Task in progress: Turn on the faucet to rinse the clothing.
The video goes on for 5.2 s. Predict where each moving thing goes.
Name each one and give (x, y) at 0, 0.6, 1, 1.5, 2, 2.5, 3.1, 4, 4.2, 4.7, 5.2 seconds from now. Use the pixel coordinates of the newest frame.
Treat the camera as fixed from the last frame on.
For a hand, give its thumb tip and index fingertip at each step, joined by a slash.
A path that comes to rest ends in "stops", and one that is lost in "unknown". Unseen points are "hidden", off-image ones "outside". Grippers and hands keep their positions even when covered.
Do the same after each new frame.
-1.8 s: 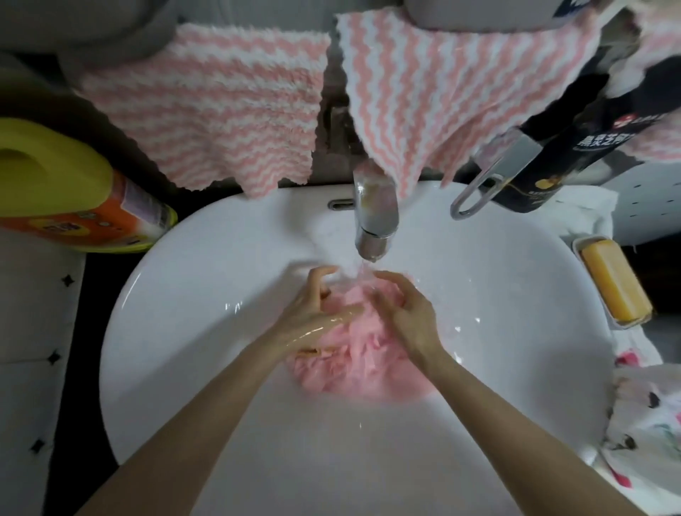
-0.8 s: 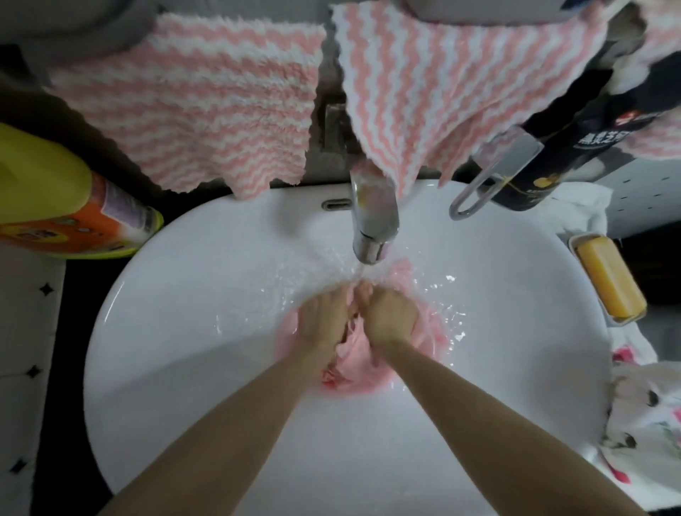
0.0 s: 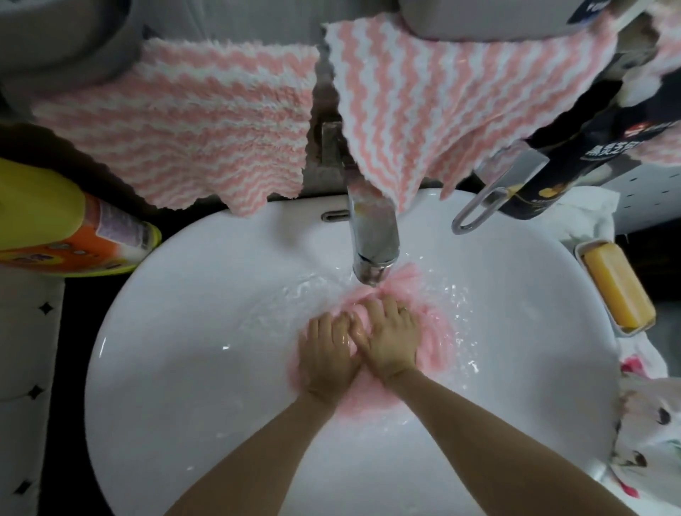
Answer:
pink garment: (370, 343) (364, 334) (361, 338) (343, 340) (349, 334) (364, 348) (362, 358) (354, 360) (354, 351) (356, 345) (347, 359)
left hand: (353, 327)/(343, 322) (363, 383)/(345, 333) (356, 321)/(336, 308) (305, 295)/(325, 296) (333, 418)/(322, 317) (314, 332)/(306, 289) (375, 373)/(345, 315) (362, 366)/(333, 315) (353, 356)/(345, 324) (342, 307)/(336, 305) (343, 346)/(333, 307)
right hand: (354, 316)/(364, 315) (355, 350)/(360, 317) (352, 305)/(363, 299) (378, 322)/(389, 294) (350, 373)/(353, 344) (426, 345)/(410, 332) (356, 342)/(372, 310) (375, 351)/(363, 308) (358, 348)/(366, 304) (356, 295)/(365, 315) (353, 352)/(356, 309)

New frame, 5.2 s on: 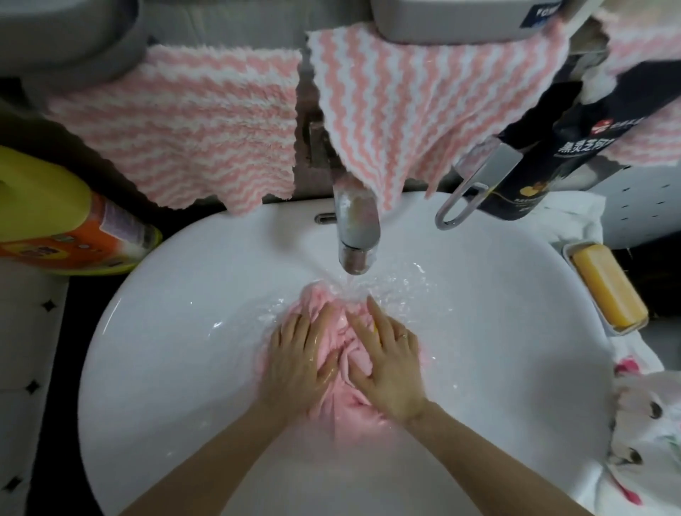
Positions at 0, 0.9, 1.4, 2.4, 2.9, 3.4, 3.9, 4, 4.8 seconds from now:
pink garment: (340, 360) (350, 341) (352, 309) (350, 361) (343, 368) (343, 349) (344, 366) (345, 364) (348, 352)
left hand: (337, 347)/(328, 309) (342, 296)/(317, 298) (296, 316)/(317, 314) (343, 304)/(329, 325) (333, 363)/(331, 324) (327, 312)/(329, 313) (342, 385)/(328, 344) (337, 379)/(325, 340) (327, 303)/(311, 290)
right hand: (346, 352)/(350, 310) (359, 286)/(366, 301) (396, 324)/(387, 329) (361, 307)/(372, 326) (336, 369)/(338, 329) (349, 298)/(355, 304) (339, 376)/(344, 329) (338, 373)/(342, 334) (354, 279)/(367, 315)

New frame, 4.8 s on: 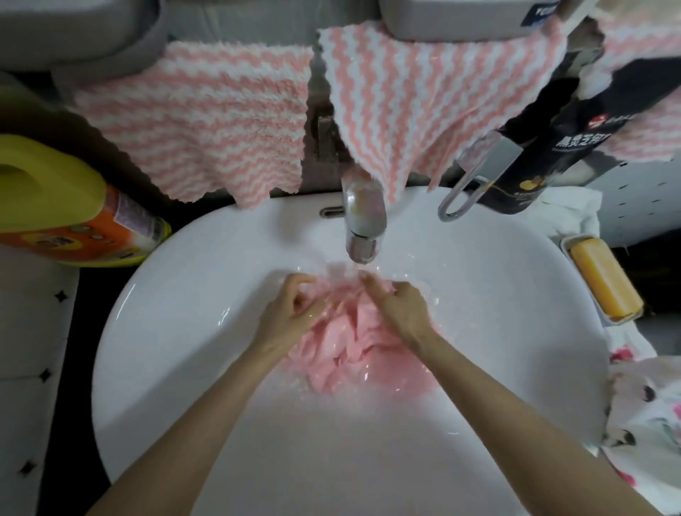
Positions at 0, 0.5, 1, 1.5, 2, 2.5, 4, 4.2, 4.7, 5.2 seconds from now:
pink garment: (351, 340) (351, 348) (348, 339) (351, 315) (342, 326) (357, 349) (348, 345) (348, 348) (357, 339) (356, 338)
chrome faucet lever handle: (480, 178) (480, 178) (480, 178) (480, 178) (480, 178) (460, 176) (465, 179) stops
left hand: (332, 293)/(315, 281) (351, 352)/(334, 315) (340, 304)/(333, 299) (343, 279)/(324, 279) (327, 400)/(334, 388) (285, 325)/(288, 306) (337, 316)/(332, 304) (339, 305)/(333, 301) (348, 345)/(326, 289) (342, 325)/(333, 308)
right hand: (358, 270)/(369, 305) (347, 347)/(353, 313) (346, 296)/(354, 299) (364, 302)/(376, 287) (378, 423)/(372, 384) (420, 204)/(413, 206) (344, 318)/(354, 310) (343, 299)/(354, 313) (355, 345)/(364, 305) (352, 328)/(364, 320)

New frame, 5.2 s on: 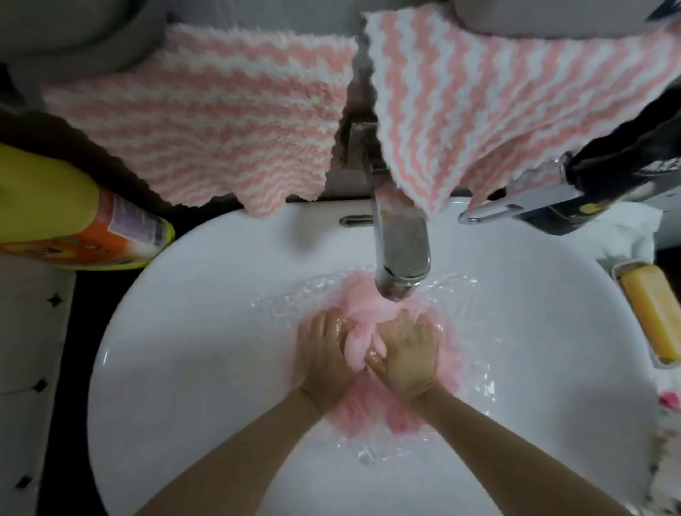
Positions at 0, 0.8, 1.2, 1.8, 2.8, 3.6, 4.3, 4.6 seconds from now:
pink garment: (370, 356) (368, 351) (362, 343) (368, 353) (369, 341) (370, 404) (364, 382) (363, 368)
left hand: (356, 341)/(348, 322) (309, 308)/(298, 304) (360, 363)/(335, 316) (357, 306)/(345, 299) (316, 442)/(348, 397) (339, 342)/(341, 349) (346, 337)/(344, 333) (346, 307)/(340, 294)
right hand: (368, 346)/(379, 335) (417, 337)/(425, 304) (362, 358)/(375, 322) (373, 305)/(374, 318) (368, 430)/(354, 392) (415, 350)/(404, 363) (357, 338)/(367, 324) (371, 285)/(379, 319)

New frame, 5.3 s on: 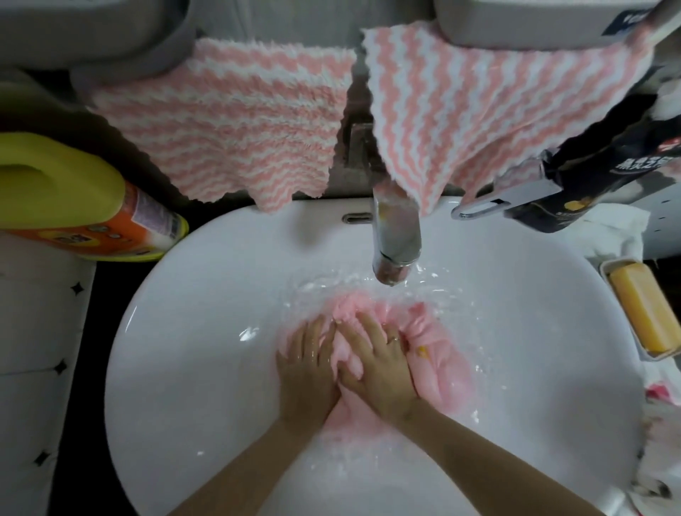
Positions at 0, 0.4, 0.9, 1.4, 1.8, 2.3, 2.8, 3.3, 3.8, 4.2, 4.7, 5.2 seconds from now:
pink garment: (372, 362) (373, 354) (356, 366) (370, 356) (372, 344) (375, 374) (383, 384) (390, 405) (376, 385) (376, 365) (371, 370) (368, 356)
left hand: (330, 355)/(329, 323) (332, 313)/(333, 321) (319, 307)/(317, 279) (344, 361)/(337, 328) (339, 311)/(332, 310) (363, 393)/(353, 371) (375, 304)/(352, 266) (346, 364)/(328, 376) (382, 359)/(356, 336) (363, 324)/(343, 320) (345, 358)/(330, 336) (367, 341)/(348, 322)
right hand: (339, 363)/(343, 321) (349, 325)/(355, 321) (390, 315)/(377, 335) (344, 357)/(351, 325) (353, 313)/(358, 316) (338, 357)/(329, 329) (397, 298)/(427, 279) (432, 344)/(436, 376) (385, 352)/(381, 329) (375, 288)/(378, 299) (422, 354)/(431, 344) (372, 344)/(385, 316)

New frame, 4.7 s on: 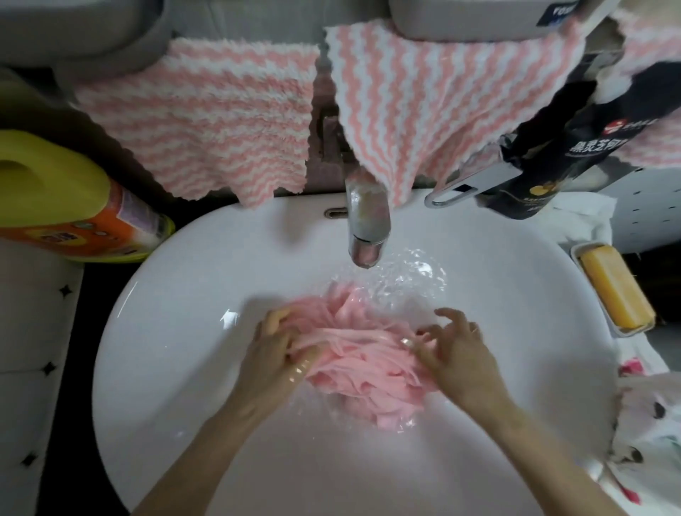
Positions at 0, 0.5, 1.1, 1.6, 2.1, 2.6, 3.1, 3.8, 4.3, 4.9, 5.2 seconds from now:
pink garment: (356, 356) (355, 348) (361, 341) (346, 349) (349, 345) (344, 348) (345, 337) (364, 331) (357, 351) (352, 365) (361, 390)
left hand: (329, 343)/(315, 326) (354, 332)/(335, 315) (321, 300)/(300, 319) (354, 334)/(337, 311) (339, 296)/(334, 307) (370, 391)/(338, 324) (359, 329)/(337, 307) (326, 329)/(299, 315) (290, 410)/(288, 358) (354, 301)/(340, 281) (331, 292)/(334, 319)
right hand: (404, 339)/(415, 331) (359, 335)/(371, 308) (408, 294)/(408, 286) (351, 333)/(357, 309) (356, 272)/(361, 295) (356, 394)/(352, 325) (364, 341)/(357, 301) (410, 309)/(399, 302) (408, 434)/(396, 369) (360, 322)/(372, 271) (407, 350)/(398, 340)

